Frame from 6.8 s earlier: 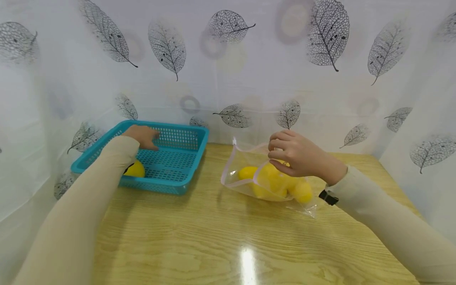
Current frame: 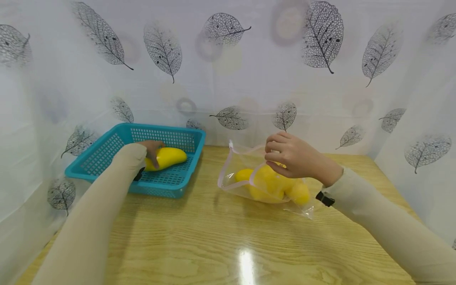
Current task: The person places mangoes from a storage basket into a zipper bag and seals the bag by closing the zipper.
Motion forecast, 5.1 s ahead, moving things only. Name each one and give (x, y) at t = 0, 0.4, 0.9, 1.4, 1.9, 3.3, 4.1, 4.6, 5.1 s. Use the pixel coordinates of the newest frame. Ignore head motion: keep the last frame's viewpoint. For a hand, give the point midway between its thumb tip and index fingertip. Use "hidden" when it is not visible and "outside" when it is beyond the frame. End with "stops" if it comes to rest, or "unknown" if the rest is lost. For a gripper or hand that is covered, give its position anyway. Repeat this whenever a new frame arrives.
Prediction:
yellow mango: (165, 158) (166, 159) (167, 159) (169, 159) (170, 159) (169, 158) (169, 158) (168, 153) (166, 143)
left hand: (161, 156) (158, 158) (159, 159) (161, 159) (162, 158) (160, 161) (162, 159) (161, 156) (159, 146)

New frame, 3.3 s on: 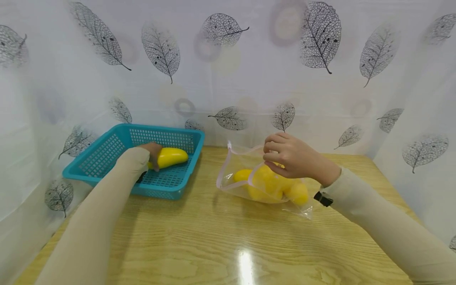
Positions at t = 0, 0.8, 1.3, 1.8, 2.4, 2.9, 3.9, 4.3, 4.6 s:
yellow mango: (167, 158) (168, 159) (167, 154) (165, 144) (167, 137) (174, 135) (204, 141) (217, 150) (226, 163)
left hand: (159, 162) (161, 160) (159, 157) (158, 146) (159, 140) (165, 139) (194, 147) (206, 156) (215, 168)

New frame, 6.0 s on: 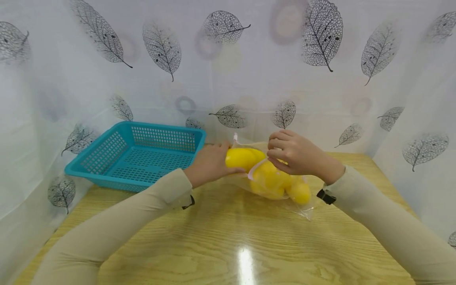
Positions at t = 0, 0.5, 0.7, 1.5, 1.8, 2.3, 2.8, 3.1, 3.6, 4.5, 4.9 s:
yellow mango: (245, 158) (248, 160) (249, 160) (251, 159) (251, 159) (251, 159) (249, 162) (248, 163) (256, 170) (273, 170) (267, 145)
clear zipper bag with mangoes: (269, 177) (270, 176) (270, 177) (271, 176) (271, 177) (271, 177) (270, 178) (265, 175) (270, 175) (283, 171) (285, 161)
left hand: (237, 162) (240, 161) (240, 161) (234, 159) (229, 151) (238, 145) (235, 146) (234, 145) (231, 155) (249, 162) (247, 132)
right hand: (270, 158) (269, 158) (269, 158) (270, 157) (271, 157) (270, 160) (260, 171) (250, 186) (281, 183) (323, 174) (336, 145)

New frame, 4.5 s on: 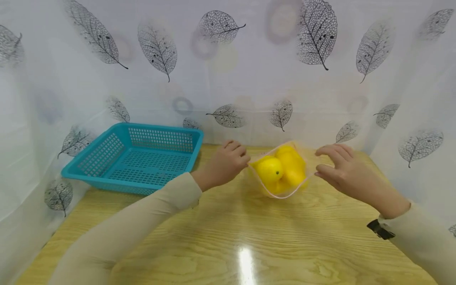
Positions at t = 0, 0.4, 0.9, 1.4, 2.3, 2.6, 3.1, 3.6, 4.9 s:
yellow mango: (269, 169) (263, 145) (259, 141) (258, 148) (259, 159) (260, 160) (257, 157) (250, 162) (247, 171)
clear zipper bag with mangoes: (280, 170) (282, 160) (283, 147) (282, 156) (283, 166) (283, 166) (280, 165) (274, 171) (271, 179)
left hand: (246, 162) (244, 131) (244, 112) (237, 124) (237, 149) (236, 148) (234, 143) (235, 147) (235, 159)
right hand: (319, 173) (332, 143) (334, 117) (333, 124) (334, 139) (335, 140) (317, 134) (251, 146) (246, 159)

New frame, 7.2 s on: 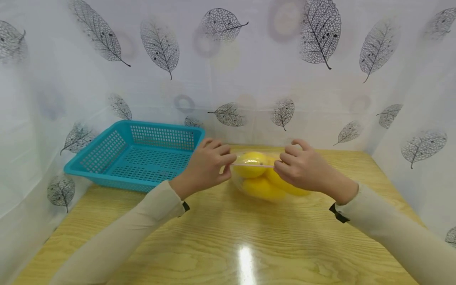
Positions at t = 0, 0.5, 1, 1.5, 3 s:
left hand: (228, 164) (222, 165) (243, 164) (248, 164) (246, 165)
right hand: (279, 166) (289, 164) (288, 164) (288, 165) (304, 167)

